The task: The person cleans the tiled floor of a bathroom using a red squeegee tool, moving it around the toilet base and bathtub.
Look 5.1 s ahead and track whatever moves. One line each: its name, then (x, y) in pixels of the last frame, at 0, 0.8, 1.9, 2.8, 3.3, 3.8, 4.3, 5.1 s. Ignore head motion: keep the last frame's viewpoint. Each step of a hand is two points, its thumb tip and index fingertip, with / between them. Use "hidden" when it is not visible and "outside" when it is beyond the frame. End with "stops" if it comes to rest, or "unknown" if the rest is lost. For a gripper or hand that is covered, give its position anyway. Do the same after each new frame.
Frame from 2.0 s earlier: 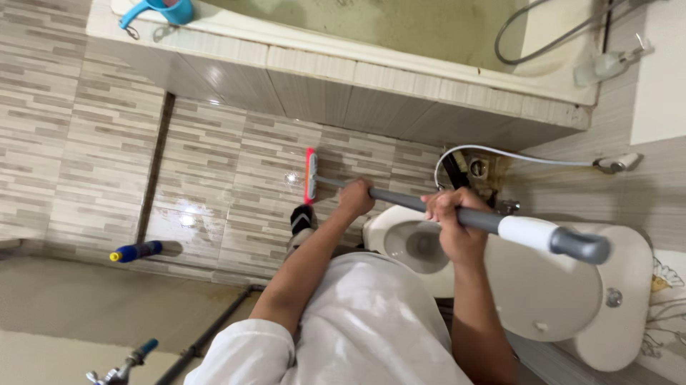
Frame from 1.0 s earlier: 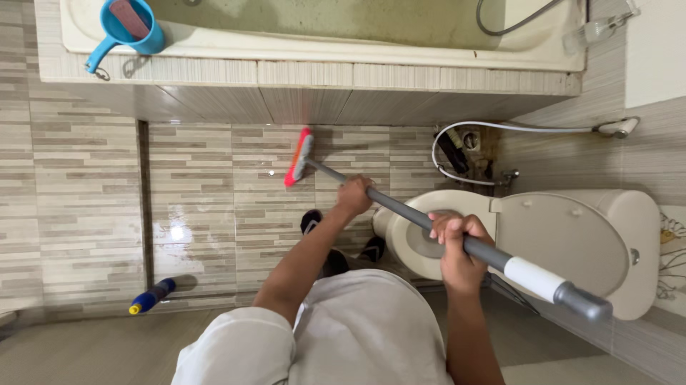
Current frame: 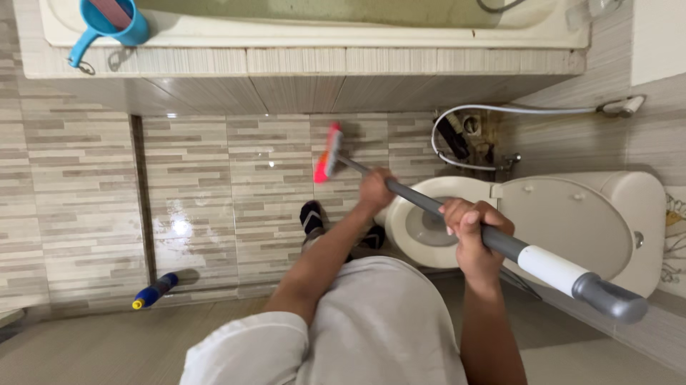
red floor squeegee with long grey handle: (412, 196) (439, 199) (480, 201) (462, 214) (433, 221) (449, 231) (405, 204) (407, 178)
left hand: (398, 184)/(395, 182) (409, 183)/(403, 185) (460, 182)/(448, 184) (449, 191)/(438, 193) (415, 203)/(405, 208) (430, 207)/(415, 209) (390, 187)/(385, 186) (377, 173)/(373, 170)
right hand: (466, 214)/(468, 233) (515, 222)/(515, 232) (533, 227)/(540, 236) (496, 256)/(511, 265) (497, 244)/(502, 262) (531, 290)/(520, 292) (449, 214)/(445, 237) (471, 179)/(468, 190)

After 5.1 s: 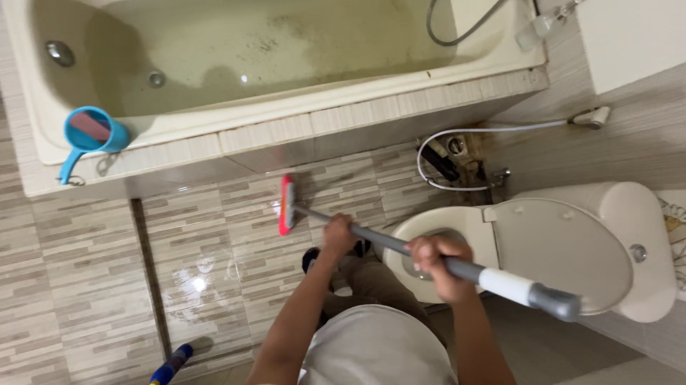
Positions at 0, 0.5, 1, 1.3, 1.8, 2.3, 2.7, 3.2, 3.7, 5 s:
red floor squeegee with long grey handle: (379, 238) (463, 223) (407, 211) (461, 206) (401, 222) (426, 237) (353, 240) (388, 240) (380, 231) (462, 208)
left hand: (359, 226)/(355, 224) (429, 212)/(423, 211) (379, 207)/(374, 205) (432, 201)/(425, 199) (375, 216)/(369, 214) (415, 220)/(406, 219) (339, 234)/(335, 226) (387, 223)/(382, 219) (351, 229)/(353, 220) (431, 205)/(420, 208)
right hand: (424, 252)/(425, 262) (560, 241)/(560, 253) (463, 208)/(467, 214) (535, 209)/(538, 223) (458, 223)/(462, 237) (459, 258)/(462, 275) (389, 256)/(392, 272) (392, 261)/(399, 279) (438, 230)/(430, 253) (551, 197)/(544, 217)

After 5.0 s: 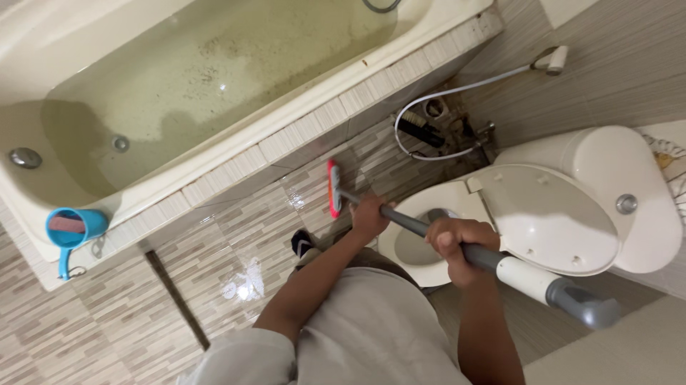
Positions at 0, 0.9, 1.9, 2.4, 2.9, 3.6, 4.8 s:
red floor squeegee with long grey handle: (405, 221) (381, 212) (405, 220) (464, 220) (436, 218) (457, 225) (496, 223)
left hand: (394, 206)/(385, 211) (367, 211)/(357, 201) (377, 217)/(376, 209) (440, 198)/(428, 200) (426, 198)/(419, 199) (439, 204)/(430, 208) (466, 199)/(453, 199)
right hand: (445, 238)/(453, 248) (416, 216)/(420, 223) (452, 219)/(453, 238) (562, 279)/(549, 272) (467, 250)/(483, 258) (512, 270)/(523, 273) (612, 262)/(588, 274)

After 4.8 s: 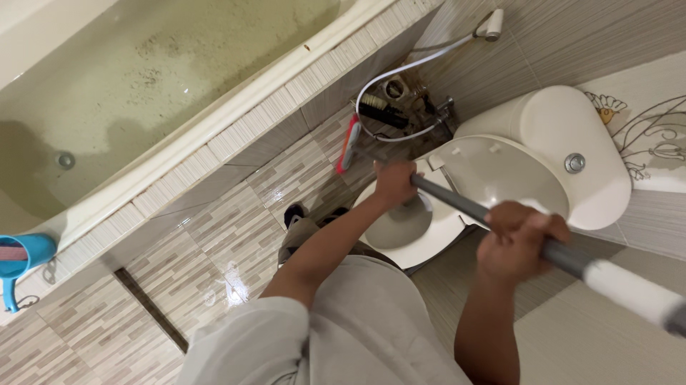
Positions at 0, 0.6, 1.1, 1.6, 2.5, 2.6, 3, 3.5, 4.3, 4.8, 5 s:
red floor squeegee with long grey handle: (446, 197) (419, 195) (419, 223) (411, 214) (352, 245) (345, 243) (328, 237) (313, 280) (357, 220) (373, 207) (376, 198)
left hand: (422, 176)/(410, 179) (405, 168)/(396, 170) (393, 213)/(396, 209) (384, 192)/(386, 189) (351, 228)/(346, 223) (346, 228)/(346, 225) (330, 204)/(333, 206) (326, 246)/(325, 247) (363, 222)/(355, 215) (374, 206)/(363, 200) (381, 204)/(368, 199)
right hand: (543, 223)/(525, 237) (470, 234)/(467, 240) (478, 242)/(479, 246) (490, 265)/(482, 269) (371, 312)/(368, 306) (355, 291)/(349, 293) (339, 304)/(322, 301) (294, 355)/(287, 351) (365, 243)/(356, 244) (402, 242)/(375, 249) (411, 211)/(382, 219)

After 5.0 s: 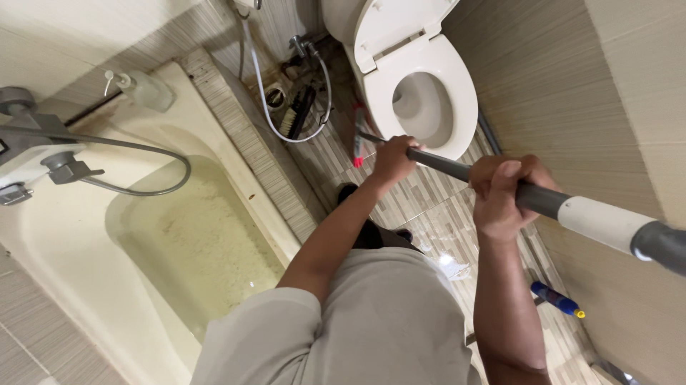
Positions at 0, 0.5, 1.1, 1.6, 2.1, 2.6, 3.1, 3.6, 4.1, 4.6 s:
red floor squeegee with long grey handle: (438, 164) (444, 164) (439, 181) (441, 158) (441, 179) (425, 169) (433, 168) (436, 180) (457, 189) (485, 217)
left hand: (424, 146)/(416, 157) (426, 148)/(418, 159) (402, 173)/(401, 179) (417, 140)/(407, 154) (413, 166)/(407, 172) (395, 161)/(391, 167) (410, 159)/(408, 164) (401, 171)/(401, 173) (419, 175)/(418, 179) (447, 190)/(439, 196)
right hand: (509, 162)/(504, 187) (542, 161)/(532, 184) (552, 166)/(535, 194) (538, 143)/(525, 171) (545, 182)/(534, 195) (521, 144)/(510, 172) (514, 156)/(506, 188) (535, 166)/(524, 187) (567, 191)/(547, 213) (599, 245)/(579, 257)

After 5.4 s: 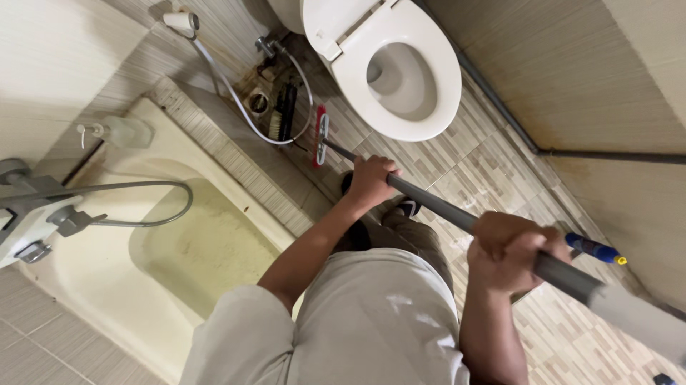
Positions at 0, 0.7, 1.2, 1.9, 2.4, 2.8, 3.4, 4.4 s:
red floor squeegee with long grey handle: (429, 201) (395, 200) (370, 180) (368, 148) (347, 150) (315, 162) (332, 178) (328, 146)
left hand: (397, 174)/(394, 175) (375, 168)/(370, 171) (348, 161)/(343, 159) (347, 123)/(346, 133) (330, 118)/(327, 130) (300, 120)/(298, 136) (309, 138)/(308, 156) (315, 104)/(315, 112)
right hand: (534, 246)/(517, 250) (486, 273)/(480, 274) (446, 200)/(450, 221) (461, 163)/(466, 180) (415, 196)/(422, 204) (331, 214)/(360, 214) (388, 231)/(403, 233) (341, 205)/(365, 205)

